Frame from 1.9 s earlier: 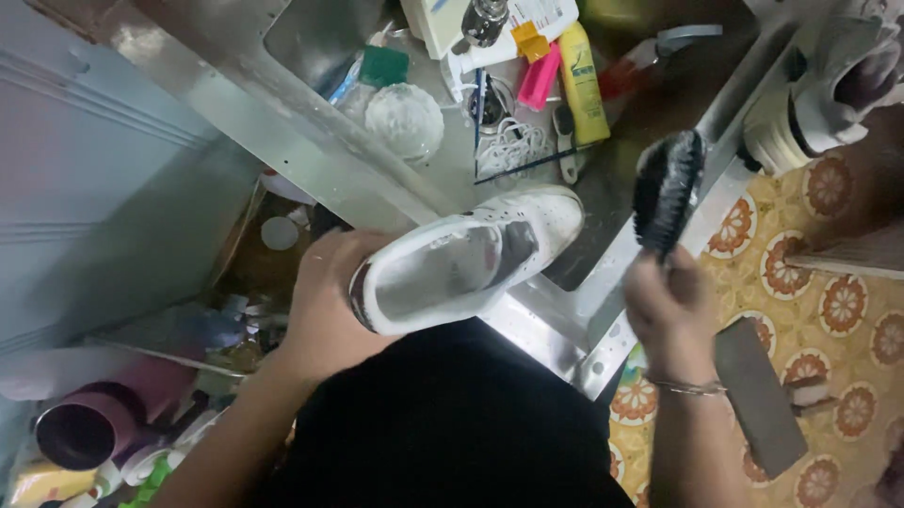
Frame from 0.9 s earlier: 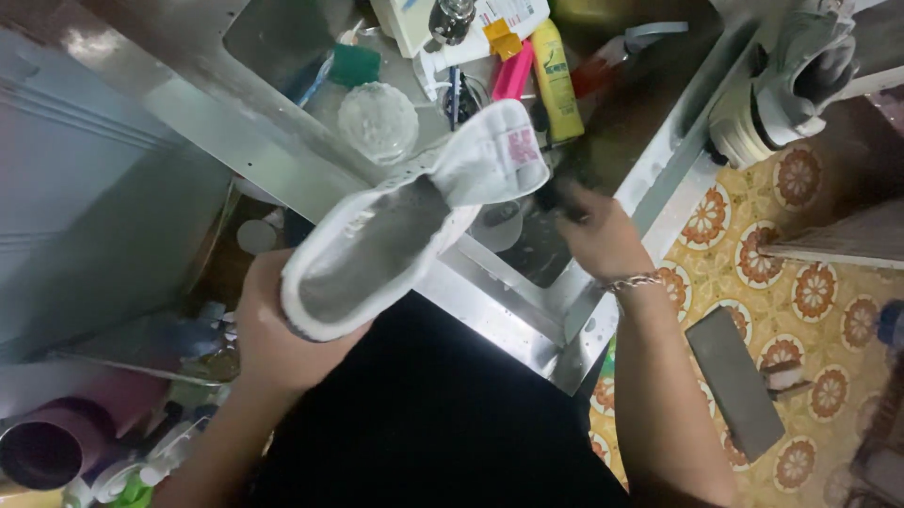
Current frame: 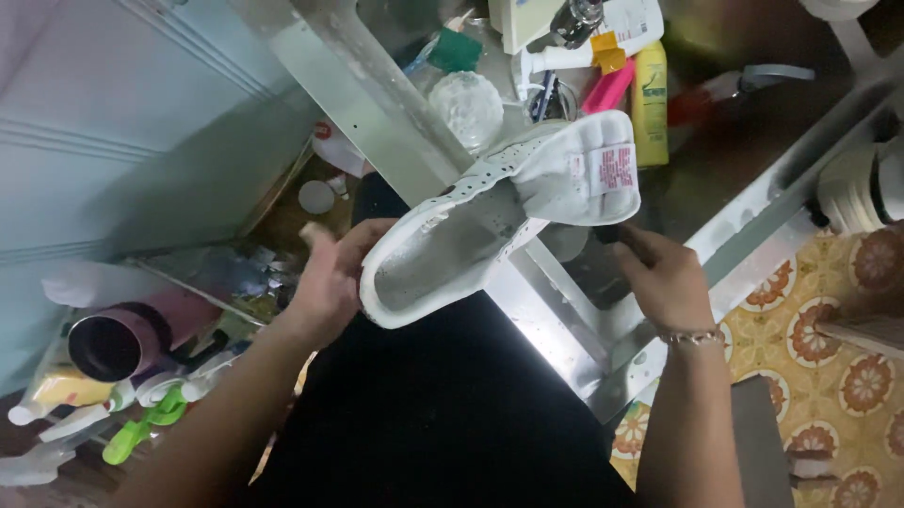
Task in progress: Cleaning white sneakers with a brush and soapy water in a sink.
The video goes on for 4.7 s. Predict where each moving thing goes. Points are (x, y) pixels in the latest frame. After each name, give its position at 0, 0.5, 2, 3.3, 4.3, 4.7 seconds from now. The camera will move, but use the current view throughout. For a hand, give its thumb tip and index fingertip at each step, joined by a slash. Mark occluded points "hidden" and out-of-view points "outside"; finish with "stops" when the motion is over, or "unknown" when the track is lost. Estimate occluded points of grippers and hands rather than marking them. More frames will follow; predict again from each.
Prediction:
white sneaker with dark red swoosh: (487, 219) (483, 220) (646, 134) (634, 174) (627, 183) (629, 181)
black scrub brush: (610, 233) (633, 219) (612, 258) (590, 278) stops
left hand: (329, 245)/(408, 226) (399, 259)/(435, 261) (592, 176)/(598, 149) (606, 194)/(606, 167) stops
right hand: (610, 256)/(614, 238) (625, 248)/(622, 239) (628, 260)/(638, 244) (604, 275)/(620, 283) (607, 277)/(620, 283) (609, 274)/(625, 276)

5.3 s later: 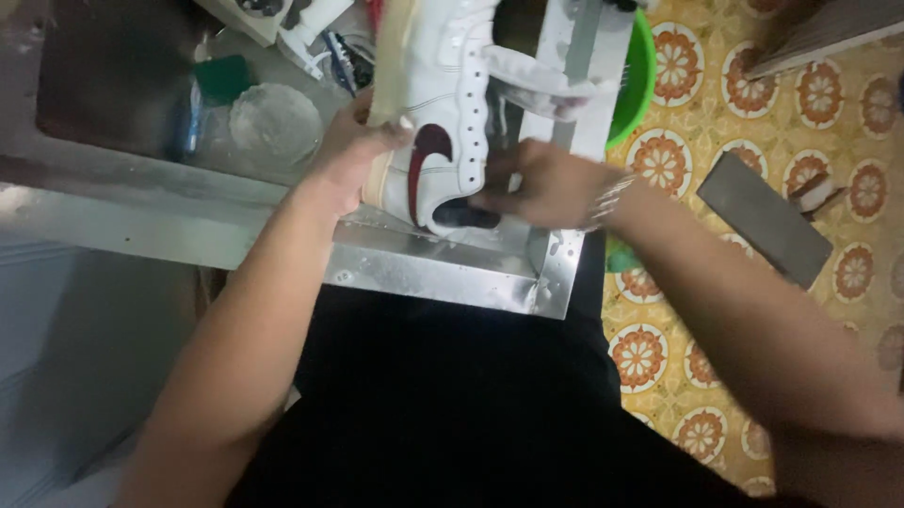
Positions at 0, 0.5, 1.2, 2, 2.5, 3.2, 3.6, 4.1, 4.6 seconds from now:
white sneaker with dark red swoosh: (435, 102) (434, 104) (389, 27) (420, 31) (409, 25) (394, 30) outside outside (426, 52)
black scrub brush: (466, 213) (455, 215) (460, 193) (467, 162) (460, 155) (445, 137) (436, 126) (444, 147) (466, 175)
left hand: (412, 127)/(409, 90) (411, 117)/(415, 91) (315, 26)/(404, 28) (354, 5)/(422, 14) outside/(406, 12) (353, 5)/(401, 13) outside/(395, 7) (374, 4)/outside (387, 25)/(407, 7)
right hand: (471, 204)/(472, 188) (464, 226)/(467, 222) (439, 143)/(430, 62) (471, 118)/(461, 67) (454, 116)/(443, 55) (449, 127)/(430, 55) (450, 129)/(435, 55) (457, 146)/(444, 133) (454, 138)/(443, 102)

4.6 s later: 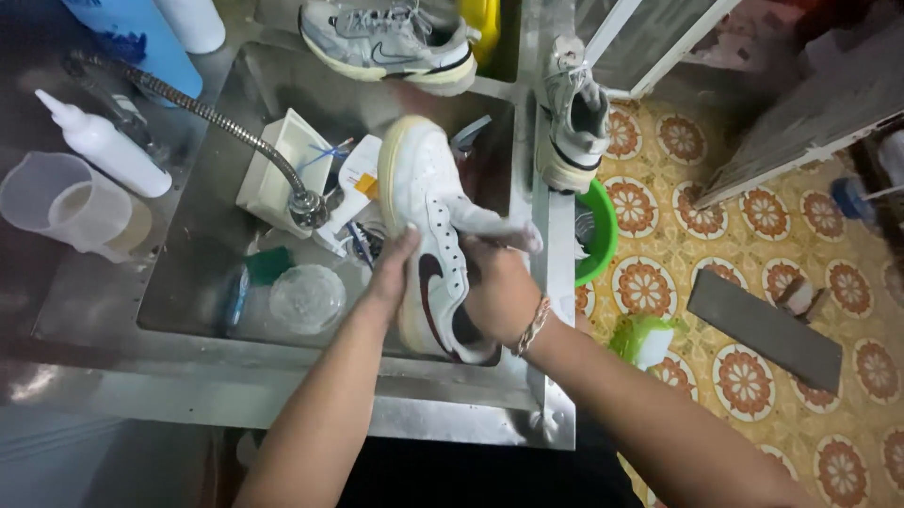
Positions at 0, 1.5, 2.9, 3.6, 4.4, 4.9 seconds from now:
white sneaker with dark red swoosh: (431, 237) (428, 226) (381, 214) (408, 226) (426, 241) (381, 199)
black scrub brush: (466, 322) (458, 318) (443, 341) (480, 189) (468, 78) (466, 268)
left hand: (405, 227)/(416, 210) (416, 233)/(420, 215) (318, 207)/(385, 183) (352, 202)/(414, 194) (392, 202)/(449, 203) (336, 201)/(390, 185)
right hand: (455, 297)/(445, 274) (469, 318)/(460, 297) (471, 342)/(459, 326) (508, 250)/(506, 250) (457, 143)/(484, 114) (496, 317)/(495, 279)

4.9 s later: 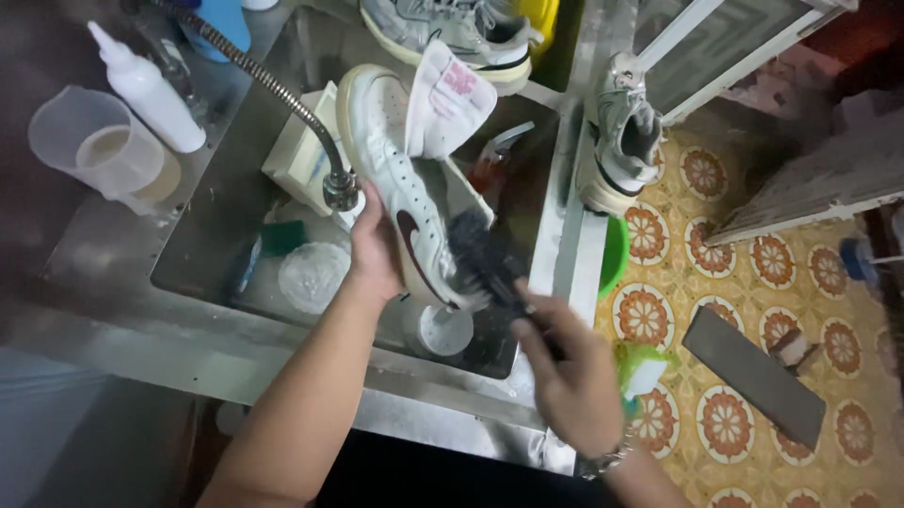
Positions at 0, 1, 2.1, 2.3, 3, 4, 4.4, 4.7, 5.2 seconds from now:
white sneaker with dark red swoosh: (410, 186) (443, 198) (434, 202) (417, 194) (443, 222) (425, 230) (383, 199) (392, 196) (432, 221)
black scrub brush: (494, 271) (469, 275) (469, 290) (460, 273) (470, 289) (452, 286) (431, 273) (430, 282) (454, 293)
left hand: (365, 182)/(419, 173) (390, 178)/(444, 174) (372, 182)/(423, 174) (378, 180)/(440, 178) (384, 186)/(436, 191) (370, 198)/(417, 198) (340, 179)/(393, 175) (353, 183)/(404, 182) (384, 188)/(428, 189)
right hand: (519, 324)/(523, 286) (473, 268)/(469, 248) (473, 277)/(466, 254) (473, 285)/(466, 265) (468, 275)/(466, 259) (450, 274)/(445, 256) (441, 293)/(437, 274) (442, 297)/(439, 278) (463, 282)/(461, 270)

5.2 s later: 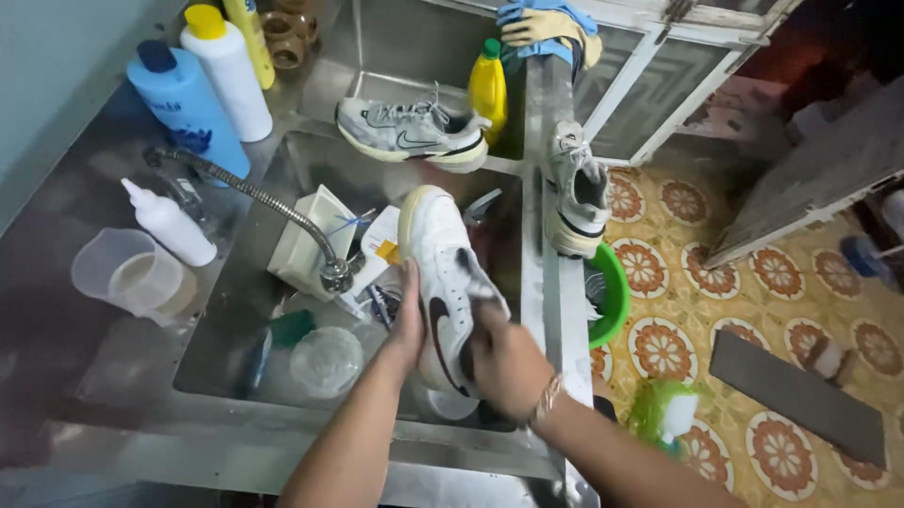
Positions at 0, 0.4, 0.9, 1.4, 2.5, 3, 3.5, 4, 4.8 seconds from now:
white sneaker with dark red swoosh: (448, 286) (428, 261) (464, 286) (447, 271) (435, 254) (456, 272) (449, 261) (461, 267) (440, 259)
black scrub brush: (473, 353) (463, 342) (483, 354) hidden (469, 332) (494, 301) (480, 349) (489, 298) (469, 342)
left hand: (401, 262)/(442, 258) (389, 250)/(436, 245) (416, 257)/(460, 256) (411, 261)/(461, 256) (412, 243)/(449, 241) (421, 258)/(452, 251) (419, 254)/(450, 253) (423, 250)/(457, 246) (401, 247)/(446, 241)
right hand: (480, 341)/(477, 330) (478, 352)/(473, 335) (488, 330)/(484, 312) (469, 304)/(469, 281) (484, 339)/(480, 306) (489, 315)/(486, 287) (488, 341)/(485, 315) (488, 311)/(479, 285) (485, 347)/(476, 324)

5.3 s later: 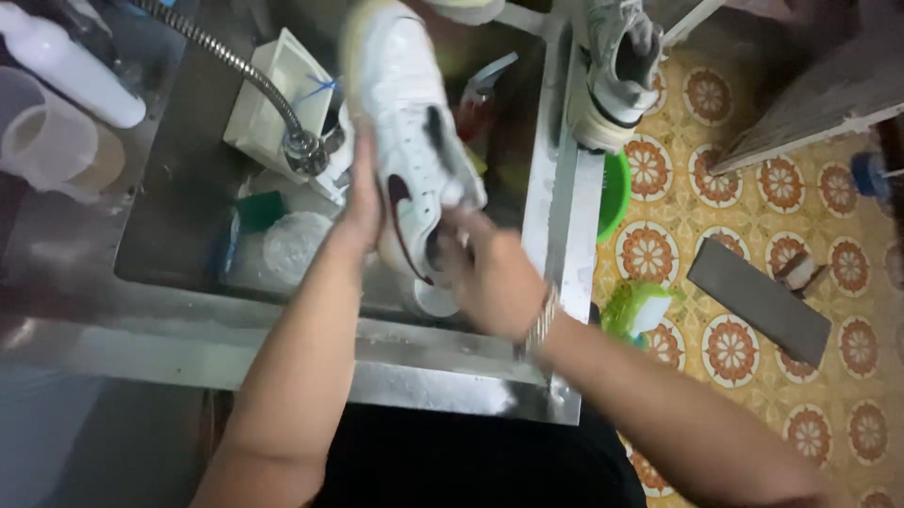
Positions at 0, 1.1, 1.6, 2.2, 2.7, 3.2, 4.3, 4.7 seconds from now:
white sneaker with dark red swoosh: (410, 138) (393, 148) (403, 164) (334, 141) (415, 206) (411, 179) (438, 156) (437, 158)
black scrub brush: (441, 247) (436, 248) (445, 221) (485, 224) hidden hidden hidden hidden
left hand: (360, 128)/(414, 123) (350, 126)/(401, 123) (359, 138)/(398, 135) (247, 126)/(322, 98) (355, 149)/(383, 165) (248, 154)/(212, 144) (293, 198)/(256, 148) (312, 176)/(296, 162)
right hand: (452, 231)/(444, 204) (455, 259)/(444, 233) (450, 233)/(445, 210) (511, 261)/(503, 237) (429, 170)/(406, 176) (423, 173)/(432, 157) (439, 151)/(458, 136) (437, 156)/(459, 135)

